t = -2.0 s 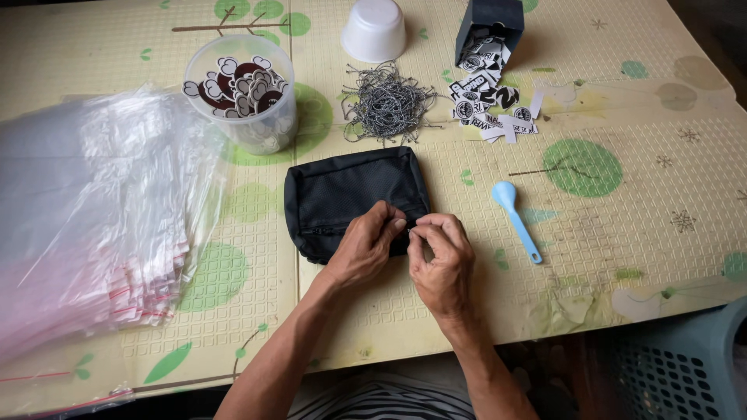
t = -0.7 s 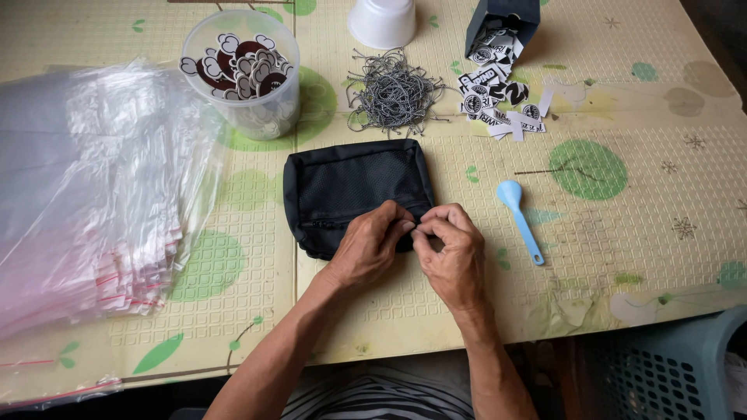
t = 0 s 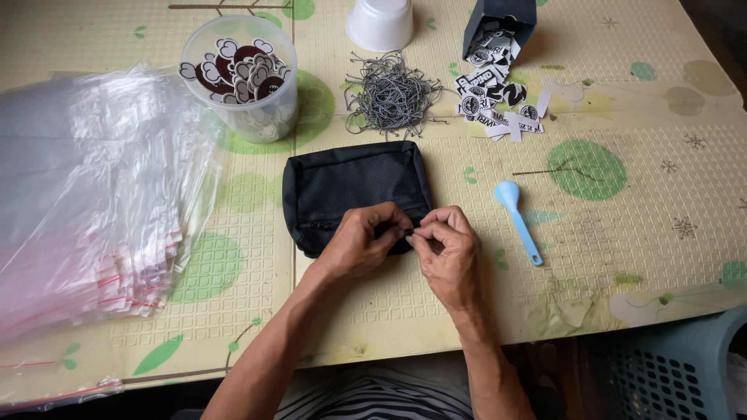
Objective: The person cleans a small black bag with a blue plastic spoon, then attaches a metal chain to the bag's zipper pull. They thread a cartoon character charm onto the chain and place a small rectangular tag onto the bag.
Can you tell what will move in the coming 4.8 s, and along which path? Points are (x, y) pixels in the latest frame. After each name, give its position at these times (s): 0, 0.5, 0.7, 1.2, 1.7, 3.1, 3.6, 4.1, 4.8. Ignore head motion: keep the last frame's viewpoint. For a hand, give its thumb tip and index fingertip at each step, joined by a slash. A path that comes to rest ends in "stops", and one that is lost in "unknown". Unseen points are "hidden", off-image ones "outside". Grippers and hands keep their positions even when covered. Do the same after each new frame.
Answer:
thin gray chain-like cord: (412, 231) (410, 236) (411, 237) (411, 240) (412, 239) (421, 254) (425, 248) (410, 231) (408, 230)
left hand: (402, 231)/(409, 228) (400, 229)/(404, 220) (403, 236)/(409, 228) (403, 228)/(413, 227) (405, 236)/(410, 223) (405, 230)/(413, 224) (407, 227)/(412, 220) (402, 221)/(403, 214) (405, 226)/(406, 219)
right hand: (412, 233)/(414, 234) (414, 234)/(417, 238) (414, 234)/(418, 239) (410, 234)/(415, 238) (412, 236)/(419, 234) (434, 239)/(424, 231) (408, 242)/(413, 222) (414, 229)/(412, 232) (412, 231)/(408, 232)

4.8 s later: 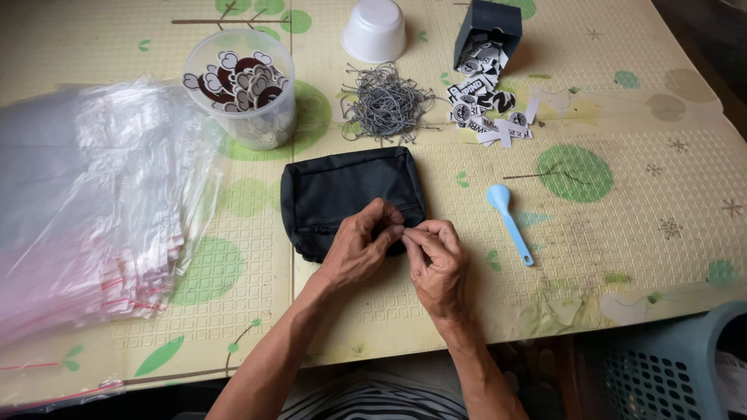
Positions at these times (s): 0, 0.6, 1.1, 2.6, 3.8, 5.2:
thin gray chain-like cord: (403, 231) (403, 233) (406, 238) (412, 232) (423, 232) hidden
brown and white cartoon charm tag: hidden hidden hidden (385, 221) (400, 242) (398, 233)
left hand: (400, 228)/(401, 221) (396, 232)/(392, 214) (255, 73)/(248, 87) (385, 225)/(378, 218) (397, 233)/(398, 244) (423, 254)/(415, 218)

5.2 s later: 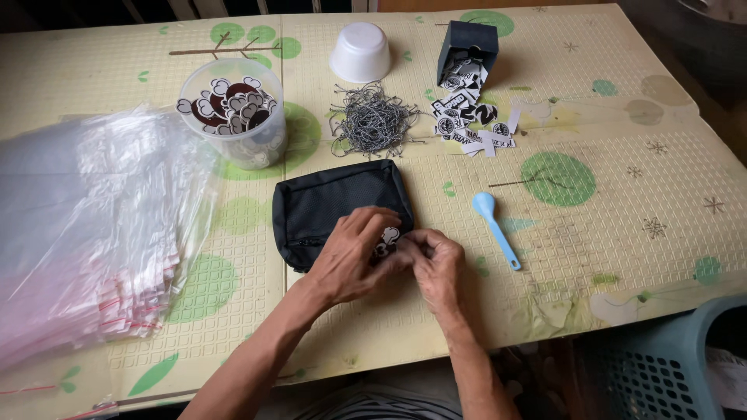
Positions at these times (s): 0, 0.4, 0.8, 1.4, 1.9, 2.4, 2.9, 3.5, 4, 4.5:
thin gray chain-like cord: hidden (403, 240) (404, 238) (409, 251) (408, 258) (413, 259) (408, 247) (403, 255) (400, 251) (398, 246)
left hand: (408, 261)/(398, 227) (390, 265)/(383, 226) (406, 262)/(402, 232) (393, 250)/(398, 235) (393, 242)/(398, 233) (400, 236)/(395, 234) (403, 234)/(393, 234) (395, 235)/(391, 232) (390, 230)/(390, 229) (388, 232)/(393, 228)
right hand: (402, 241)/(399, 240) (400, 241)/(400, 242) (402, 236)/(402, 233) (419, 244)/(414, 238) (415, 254)/(415, 241) (415, 255)/(411, 246) (410, 244)/(407, 237) (412, 238)/(410, 240) (406, 234)/(404, 237) (403, 238)/(403, 243)

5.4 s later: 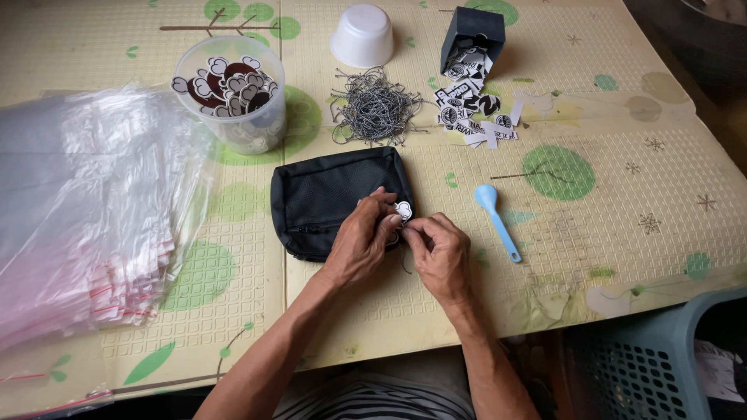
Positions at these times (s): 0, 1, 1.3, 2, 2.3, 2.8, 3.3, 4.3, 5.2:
thin gray chain-like cord: (403, 237) (409, 253) (409, 255) (415, 253) (408, 239) (408, 244) (405, 230) stops
left hand: (399, 216)/(396, 217) (400, 216)/(395, 217) (397, 217)/(397, 214) (398, 217)/(398, 221) (401, 220)/(398, 220) (402, 227)/(399, 227) (403, 229)/(399, 234) (412, 237)/(407, 230) (408, 234)/(408, 230)
right hand: (406, 226)/(405, 230) (409, 263)/(411, 271) (414, 270)/(413, 278) (447, 244)/(444, 260) (415, 236)/(418, 244) (417, 243)/(419, 249) (412, 237)/(401, 231) (411, 229)/(412, 230) (412, 231)/(412, 226)

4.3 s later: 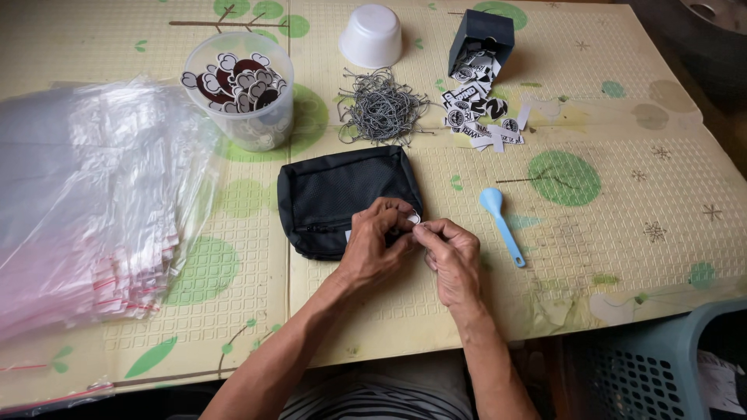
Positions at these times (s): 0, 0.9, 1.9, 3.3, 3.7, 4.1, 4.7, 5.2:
thin gray chain-like cord: (414, 229) (415, 227) (409, 256) (414, 239) (409, 242) (420, 235) stops
left hand: (416, 238)/(412, 230) (413, 234)/(413, 231) (412, 232)/(409, 230) (411, 233)/(411, 231) (410, 231)/(410, 230) (407, 239)/(408, 228) (397, 233)/(401, 216) (404, 236)/(403, 230)
right hand: (416, 229)/(417, 231) (417, 231)/(417, 227) (415, 239)/(406, 247) (423, 230)/(416, 229) (421, 234)/(418, 236) (426, 228)/(414, 234) (425, 235)/(422, 240) (424, 236)/(420, 238)

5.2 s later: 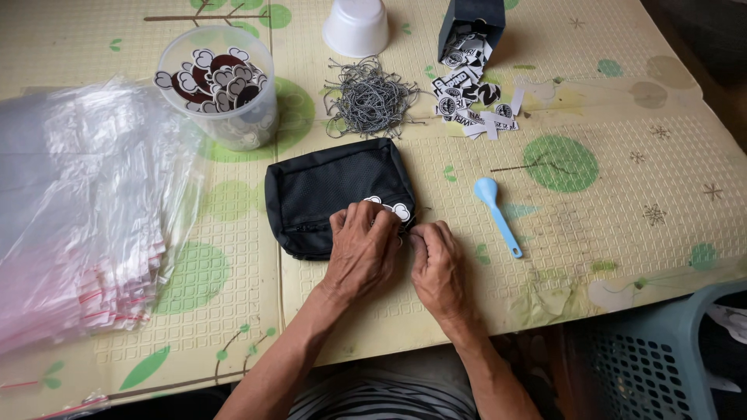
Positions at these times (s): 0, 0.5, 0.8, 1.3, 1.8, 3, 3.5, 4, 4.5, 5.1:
thin gray chain-like cord: (407, 230) (409, 229) (407, 231) (407, 232) (405, 230) (403, 218) (403, 219) (401, 214) (401, 238) (401, 238)
left hand: (395, 235)/(394, 228) (387, 233)/(380, 230) (375, 229)/(372, 230) (385, 234)/(373, 226) (380, 227)/(374, 226) (377, 230)/(368, 228) (372, 230)/(367, 226) (325, 195)/(303, 180) (304, 226)/(298, 198) (302, 224)/(299, 201)
right hand: (416, 233)/(412, 236) (412, 238)/(411, 241) (412, 241)/(410, 249) (414, 249)/(408, 255) (416, 248)/(406, 254) (418, 239)/(407, 241) (417, 237)/(408, 242) (387, 237)/(391, 210) (386, 253)/(401, 223) (513, 132)/(507, 130)

